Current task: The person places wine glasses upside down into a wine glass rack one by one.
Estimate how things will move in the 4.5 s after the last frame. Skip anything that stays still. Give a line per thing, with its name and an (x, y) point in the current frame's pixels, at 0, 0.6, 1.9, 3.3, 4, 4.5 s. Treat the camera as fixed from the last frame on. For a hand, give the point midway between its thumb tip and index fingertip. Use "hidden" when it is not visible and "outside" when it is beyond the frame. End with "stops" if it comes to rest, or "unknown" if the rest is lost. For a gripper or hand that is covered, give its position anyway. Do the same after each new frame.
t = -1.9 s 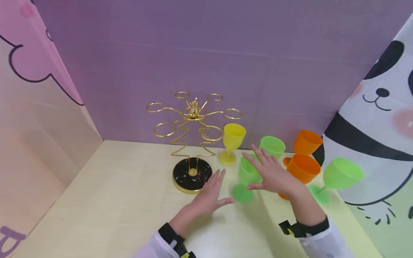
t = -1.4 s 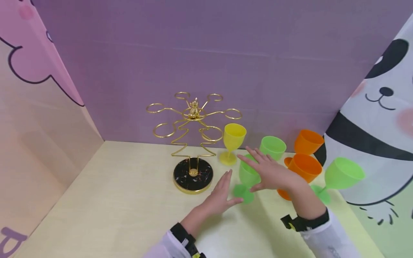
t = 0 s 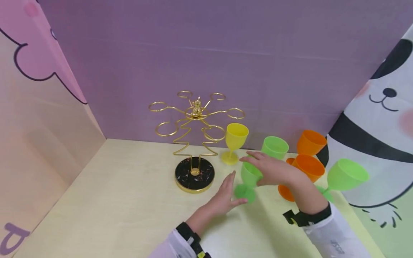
green plastic wine glass: (250, 177) (253, 178) (282, 171) (261, 171) stops
right hand: (250, 173) (256, 173) (299, 176) (271, 176) stops

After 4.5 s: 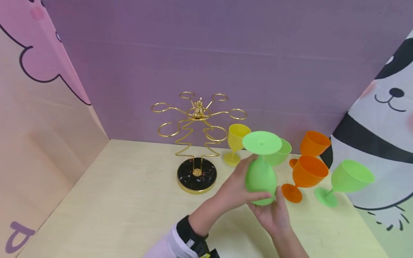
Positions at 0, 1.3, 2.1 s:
green plastic wine glass: (261, 172) (262, 174) (251, 171)
left hand: (266, 173) (265, 178) (253, 175)

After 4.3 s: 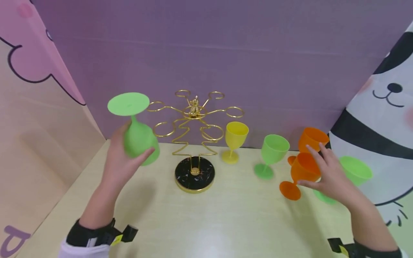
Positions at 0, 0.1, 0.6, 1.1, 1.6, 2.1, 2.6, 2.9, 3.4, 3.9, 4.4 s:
green plastic wine glass: (137, 131) (139, 131) (151, 130) (161, 133) (168, 137) (169, 143) (169, 147) (168, 147) (167, 150) (166, 151) (165, 152)
left hand: (143, 135) (144, 133) (155, 132) (165, 137) (172, 139) (173, 147) (172, 149) (171, 151) (171, 153) (170, 154) (168, 156)

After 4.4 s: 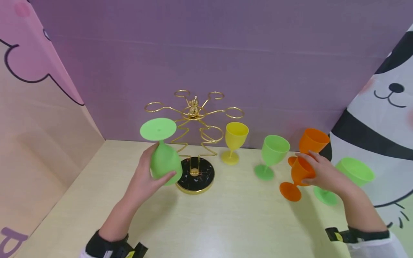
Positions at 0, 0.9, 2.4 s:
left hand: (167, 157) (162, 157) (181, 73)

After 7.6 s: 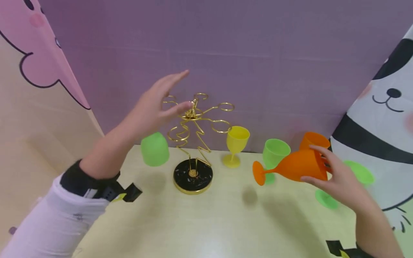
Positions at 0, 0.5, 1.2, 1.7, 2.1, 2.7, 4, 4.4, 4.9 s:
orange plastic wine glass: (294, 168) (280, 180) (244, 198) (236, 193) (232, 190) (229, 193) stops
left hand: (192, 88) (180, 139) (189, 178) (207, 185) (220, 182) (229, 192) (234, 199) stops
right hand: (305, 163) (300, 174) (261, 193) (252, 194) (245, 192) (241, 192) (243, 193) stops

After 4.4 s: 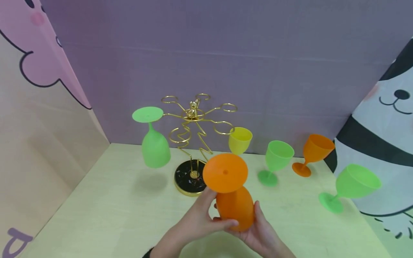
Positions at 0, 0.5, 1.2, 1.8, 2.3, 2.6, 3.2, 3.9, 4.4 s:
orange plastic wine glass: (232, 197) (231, 198) (227, 195) (206, 183) (171, 167) (161, 160) (162, 154) (168, 150) (172, 151)
left hand: (236, 203) (235, 204) (230, 200) (211, 190) (178, 171) (168, 163) (167, 154) (172, 148) (176, 148)
right hand: (245, 197) (245, 199) (243, 198) (249, 191) (279, 178) (305, 169) (346, 150) (354, 155) (346, 165)

